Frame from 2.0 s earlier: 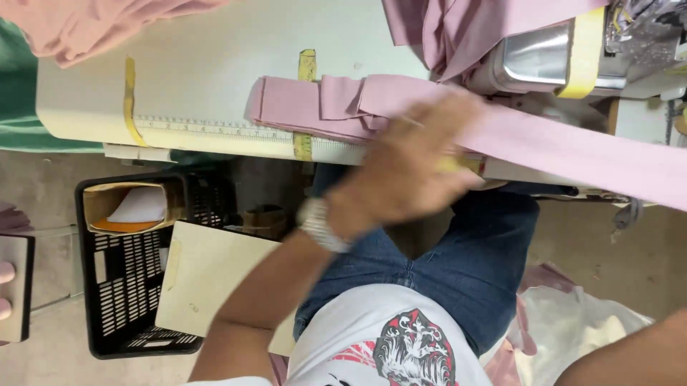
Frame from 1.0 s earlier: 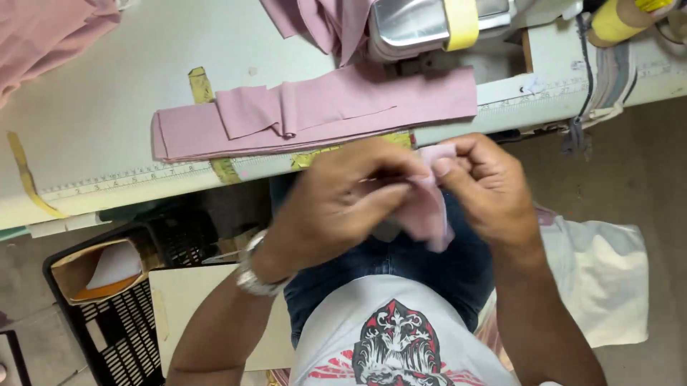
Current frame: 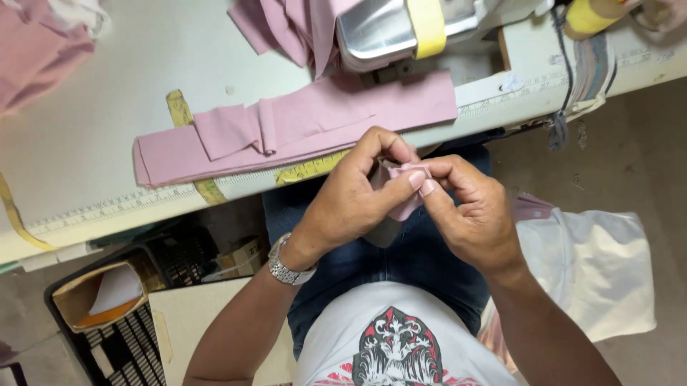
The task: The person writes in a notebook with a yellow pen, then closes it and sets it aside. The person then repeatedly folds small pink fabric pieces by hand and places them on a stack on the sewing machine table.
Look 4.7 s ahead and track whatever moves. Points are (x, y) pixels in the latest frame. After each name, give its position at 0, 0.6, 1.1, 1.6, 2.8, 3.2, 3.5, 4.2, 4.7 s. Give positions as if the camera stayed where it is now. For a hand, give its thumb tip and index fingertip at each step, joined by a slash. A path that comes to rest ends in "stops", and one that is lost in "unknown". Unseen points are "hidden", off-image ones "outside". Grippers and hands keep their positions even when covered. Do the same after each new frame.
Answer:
pink fabric strip: (408, 191) (465, 26) outside (352, 6) stops
pink fabric strip: (327, 113) (327, 113) (327, 113) (329, 121) (280, 165) (435, 193) (428, 193) (418, 188) (428, 35)
left hand: (418, 175)/(405, 160) (429, 7)/(428, 3) outside (360, 126)/(356, 111) (137, 162)/(124, 154) (442, 185)/(454, 182) (441, 172)/(432, 178) (434, 165)/(427, 144) (439, 16)/(437, 0)
right hand: (422, 180)/(410, 171) (467, 29)/(477, 13) (458, 7)/(474, 11) (459, 129)/(458, 125) (475, 129)/(470, 134) (446, 164)/(436, 160) (441, 174)/(432, 166) (445, 170)/(430, 165) (464, 35)/(474, 21)

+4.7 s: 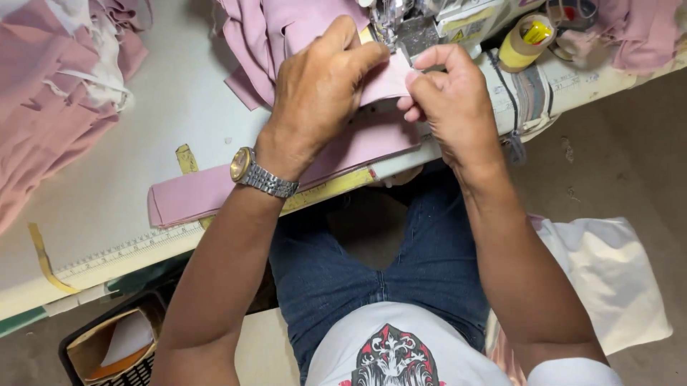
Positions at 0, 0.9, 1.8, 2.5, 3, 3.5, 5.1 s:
pink fabric strip: (386, 78) hidden (293, 69) (293, 69) (293, 69) (293, 69) hidden
pink fabric strip: (311, 166) (311, 166) (284, 167) (306, 146) (391, 210) (392, 202) hidden
right hand: (409, 76)/(415, 66) (451, 152)/(455, 154) (472, 133)/(461, 135) (446, 94)/(444, 102) (403, 175)/(402, 177) (409, 188)/(401, 182) (433, 121)/(439, 135)

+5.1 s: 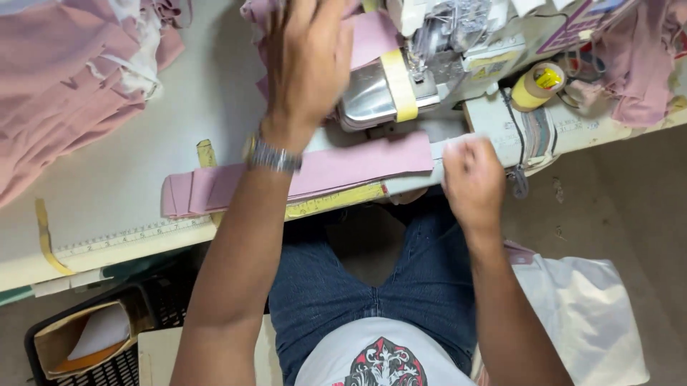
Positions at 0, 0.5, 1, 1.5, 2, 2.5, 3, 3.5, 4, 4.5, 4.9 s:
pink fabric strip: (317, 172) (306, 175) (358, 149) (290, 219) (411, 222) (403, 224) (414, 143) (406, 89) (368, 40) (345, 65) (345, 65)
pink fabric strip: hidden hidden hidden (318, 157) (318, 157) (318, 157) (318, 157) (318, 157) (318, 157) (303, 174) (305, 176)
right hand: (449, 145)/(453, 159) (463, 192)/(459, 196) (464, 130)/(453, 145) (435, 183)/(435, 186) (426, 208)/(420, 201) (424, 214)/(409, 210) (435, 132)/(429, 122) (430, 91)/(438, 89) (449, 141)/(456, 146) (466, 186)/(464, 182) (430, 147)/(424, 146)

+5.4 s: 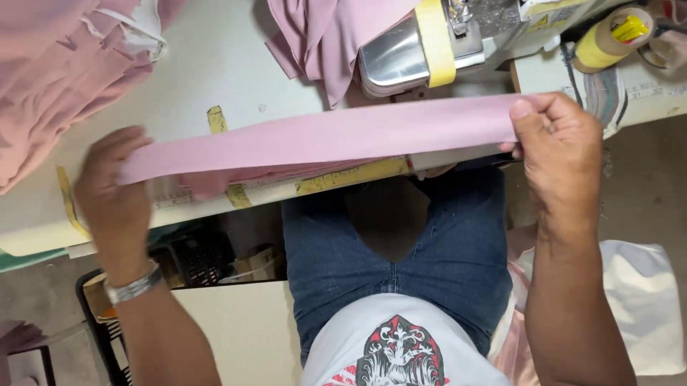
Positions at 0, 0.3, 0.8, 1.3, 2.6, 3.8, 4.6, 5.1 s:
pink fabric strip: (327, 136) (316, 188) (431, 193) (430, 185) outside (351, 37) stops
pink fabric strip: hidden (329, 135) (329, 135) (329, 135) (329, 135) (352, 150) (417, 195) (420, 186)
left hand: (154, 173)/(146, 140) (256, 216)/(191, 140) (439, 172)/(430, 179) (431, 169)/(423, 151) (379, 16)/(381, 2) (148, 170)/(145, 149) (429, 173)/(423, 180) (425, 178)/(428, 169)
right hand: (514, 102)/(508, 107) (454, 148)/(450, 157) (448, 179)/(436, 174) (443, 173)/(431, 169) (480, 157)/(487, 166) unknown

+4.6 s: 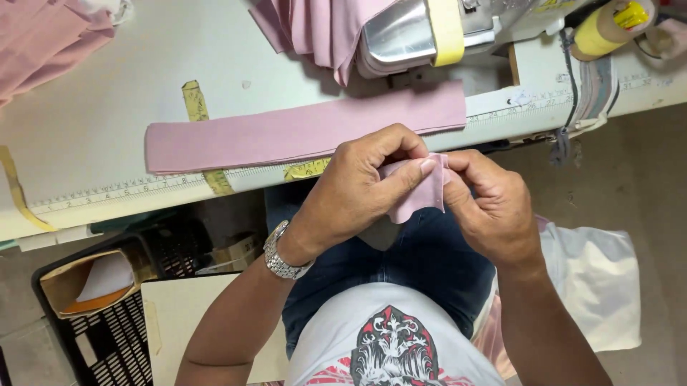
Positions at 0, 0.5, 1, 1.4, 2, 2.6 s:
pink fabric strip: (419, 188) (419, 178) (454, 76) (450, 32) outside outside
left hand: (430, 164)/(423, 170) (425, 168)/(428, 159) (466, 48)/(462, 45) outside outside (456, 116)/(450, 115)
right hand: (444, 175)/(431, 163) (439, 186)/(422, 175) (481, 61)/(487, 55) (482, 38)/(495, 32) (494, 81)/(503, 85) (522, 135)/(514, 133)

